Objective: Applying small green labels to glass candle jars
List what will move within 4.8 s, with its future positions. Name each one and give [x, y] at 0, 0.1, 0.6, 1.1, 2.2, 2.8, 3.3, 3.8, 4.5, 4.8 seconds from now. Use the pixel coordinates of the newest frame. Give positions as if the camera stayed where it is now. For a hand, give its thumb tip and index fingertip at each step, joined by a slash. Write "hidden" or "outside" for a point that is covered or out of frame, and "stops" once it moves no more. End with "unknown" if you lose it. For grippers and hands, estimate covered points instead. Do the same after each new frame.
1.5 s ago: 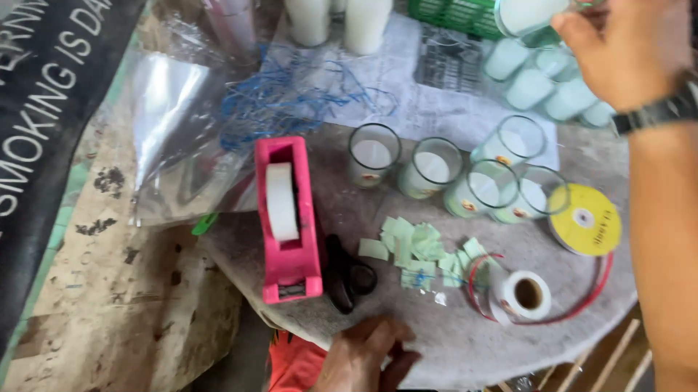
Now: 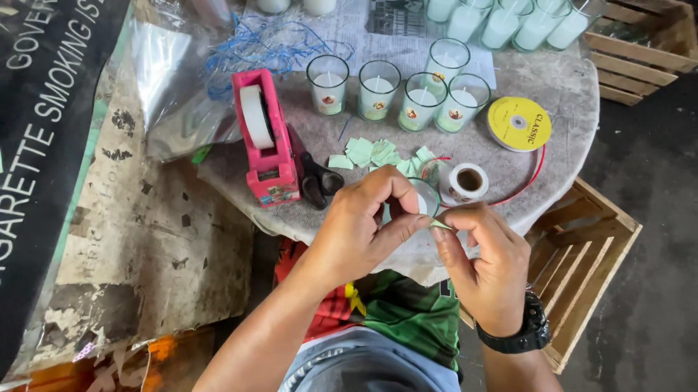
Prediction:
glass candle jar: [414, 204] [414, 204] [414, 204] [414, 204] [419, 240] [423, 233] [430, 241] [423, 240] [414, 235] [412, 227]
small green paper label: [440, 224] [438, 228] [415, 234] [376, 227] [411, 239] [412, 240] [416, 254] [412, 250] [411, 251] [409, 243]
left hand: [427, 216]/[407, 210] [425, 222]/[411, 209] [401, 227]/[394, 227] [357, 218]/[352, 226] [394, 240]/[386, 239] [406, 243]/[394, 229] [405, 244]/[415, 235] [406, 248]/[382, 247] [404, 254]/[383, 243] [284, 174]/[264, 174]
right hand: [440, 228]/[445, 234] [437, 232]/[440, 233] [422, 241]/[425, 245] [421, 236]/[468, 175] [427, 250]/[431, 197] [413, 250]/[437, 198] [430, 267]/[436, 194] [431, 258]/[425, 196] [409, 264]/[426, 197] [415, 251]/[426, 187]

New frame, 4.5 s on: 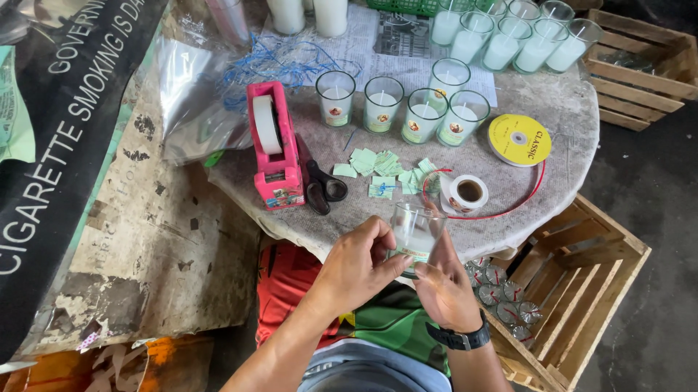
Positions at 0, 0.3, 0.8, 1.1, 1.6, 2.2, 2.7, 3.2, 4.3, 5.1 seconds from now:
glass candle jar: [414, 237] [414, 230] [414, 231] [416, 231] [413, 235] [408, 248] [412, 257] [429, 264] [398, 259] [330, 214]
small green paper label: [413, 257] [411, 249] [410, 249] [413, 249] [411, 252] [407, 267] [410, 282] [433, 285] [393, 274] [327, 229]
left hand: [406, 260]/[386, 249] [293, 177]/[274, 177] [268, 153]/[267, 152] [266, 177]/[270, 185] [273, 190]/[270, 196] [335, 256]/[336, 265] [399, 281]/[380, 273] [371, 249]/[358, 247] [253, 170]/[253, 179] [275, 203]/[271, 211]
right hand: [411, 269]/[429, 205] [416, 257]/[429, 196] [415, 257]/[429, 201] [417, 257]/[429, 202] [417, 262]/[422, 204] [413, 274]/[420, 213] [410, 287]/[424, 215] [444, 294]/[428, 219] [396, 285]/[410, 221] [333, 239]/[336, 191]

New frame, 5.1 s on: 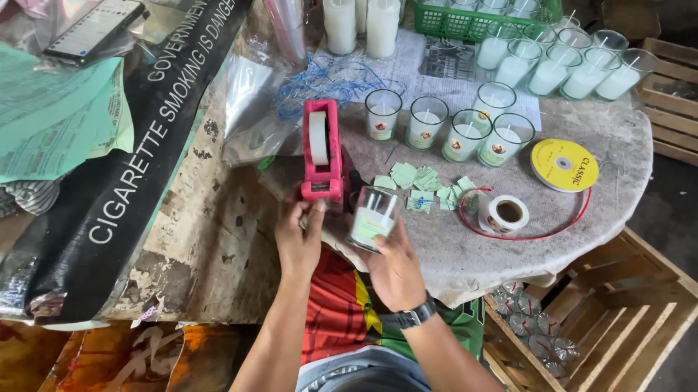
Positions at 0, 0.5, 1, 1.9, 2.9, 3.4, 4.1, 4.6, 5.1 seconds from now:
glass candle jar: [373, 218] [409, 267] [441, 279] [434, 278] [433, 231] [431, 215] stops
small green paper label: [369, 232] [417, 282] [438, 293] hidden hidden hidden hidden hidden hidden
white roll of stickers: [507, 213] [507, 213] [507, 213] [507, 213] [507, 213] [514, 217] [509, 243] [497, 243] [511, 213]
left hand: [321, 205]/[316, 212] [356, 243]/[359, 244] [443, 270]/[448, 278] [434, 278]/[440, 262] [438, 257]/[453, 206] [513, 258]/[511, 235] [510, 258]/[500, 249] [484, 253]/[476, 250] [438, 278]/[434, 237]
right hand: [374, 241]/[379, 197] [429, 279]/[421, 243] [443, 278]/[430, 247] [432, 290]/[433, 251] [521, 232]/[526, 209] [517, 241]/[516, 232] [502, 268]/[514, 268] [485, 263]/[507, 262] [502, 219]/[522, 205]

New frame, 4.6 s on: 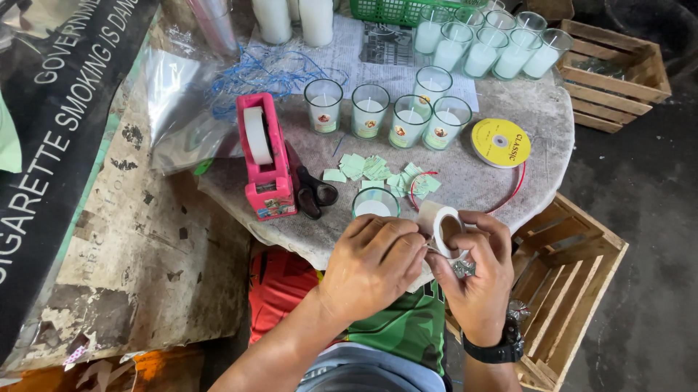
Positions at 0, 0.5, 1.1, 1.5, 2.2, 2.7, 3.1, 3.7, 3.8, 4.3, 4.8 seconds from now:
glass candle jar: [375, 208] [375, 208] [375, 208] [375, 208] [392, 253] [393, 252] [394, 252] [399, 258] [419, 243] [404, 48] [397, 75]
small green paper label: hidden hidden hidden hidden hidden hidden hidden [384, 286] [408, 267] [398, 73] hidden
white roll of stickers: [442, 230] [455, 197] stops
small round picture sticker: hidden [383, 277] [403, 262] [358, 235] [386, 253] [392, 253] [393, 256] [394, 274] [426, 254] hidden hidden
left hand: [425, 244]/[418, 242] [380, 278]/[375, 235] [372, 259]/[372, 242] [348, 238]/[345, 239] [377, 252]/[372, 263] [382, 253]/[377, 254] [385, 257]/[374, 259] [383, 270]/[363, 257] [352, 230]/[339, 233] [365, 241]/[357, 235] [358, 227]/[354, 223]
right hand: [430, 252]/[451, 247] [446, 205]/[462, 189] [414, 266]/[405, 269] [402, 237]/[412, 207] [423, 242]/[389, 226] [420, 245]/[399, 220] [395, 255]/[401, 219] [389, 282]/[409, 225] [424, 253]/[434, 198] [399, 60]/[415, 7] [396, 92]/[397, 54]

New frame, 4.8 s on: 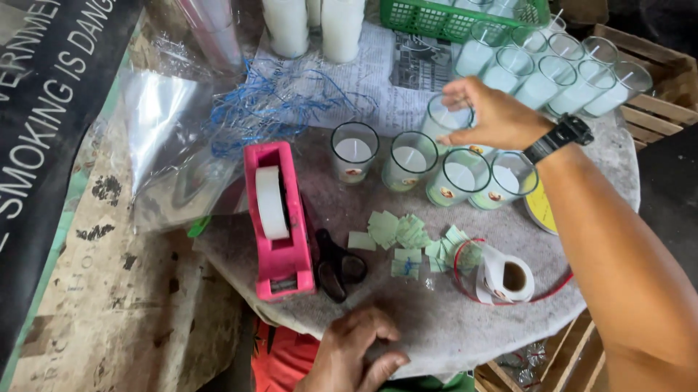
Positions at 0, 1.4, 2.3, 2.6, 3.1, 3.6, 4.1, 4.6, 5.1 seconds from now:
glass candle jar: [473, 54] [472, 287] [452, 315] [461, 326] [474, 344] [479, 382] [464, 370] [466, 379] [461, 374]
small green paper label: hidden hidden [411, 241] [428, 294] [471, 374] outside outside outside outside
left hand: [406, 358]/[395, 338] [379, 244]/[381, 239] [401, 245]/[394, 248] [424, 300]/[419, 302] [463, 384]/[455, 375] outside outside outside outside
right hand: [445, 145]/[448, 93] [493, 321]/[502, 307] [443, 347]/[493, 285] [444, 352]/[479, 291] [458, 374]/[489, 303] outside/[468, 338] outside/[483, 330] outside/[476, 327] outside/[473, 328]

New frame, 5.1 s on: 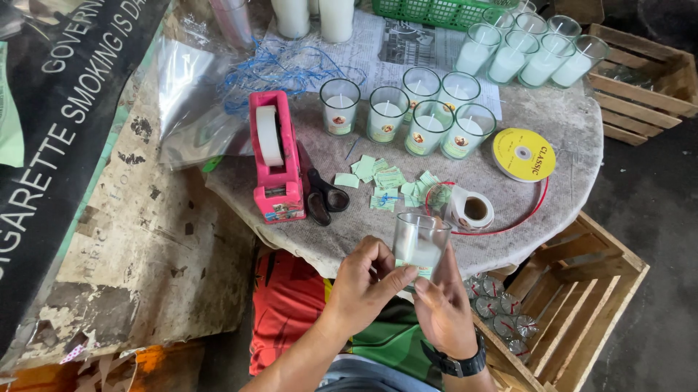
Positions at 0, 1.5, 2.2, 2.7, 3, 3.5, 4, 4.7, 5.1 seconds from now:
glass candle jar: [419, 248] [341, 207] [390, 248] [401, 261] [404, 261] [429, 262] [421, 251] [324, 226] [324, 227]
small green paper label: [416, 271] [336, 224] [389, 267] [402, 287] [403, 287] [438, 282] [417, 273] [321, 240] [319, 243]
left hand: [413, 268]/[386, 274] [280, 202]/[279, 200] [268, 228]/[274, 224] [390, 300]/[366, 292] [389, 287]/[365, 276] [385, 295]/[373, 249] [438, 353]/[421, 266] [277, 176]/[272, 178] [278, 217]/[272, 220]
right hand: [416, 278]/[433, 223] [340, 231]/[346, 181] [398, 271]/[394, 218] [401, 296]/[414, 227] [404, 295]/[415, 225] [451, 291]/[420, 236] [428, 345]/[430, 283] [324, 246]/[333, 201] [324, 244]/[336, 202]

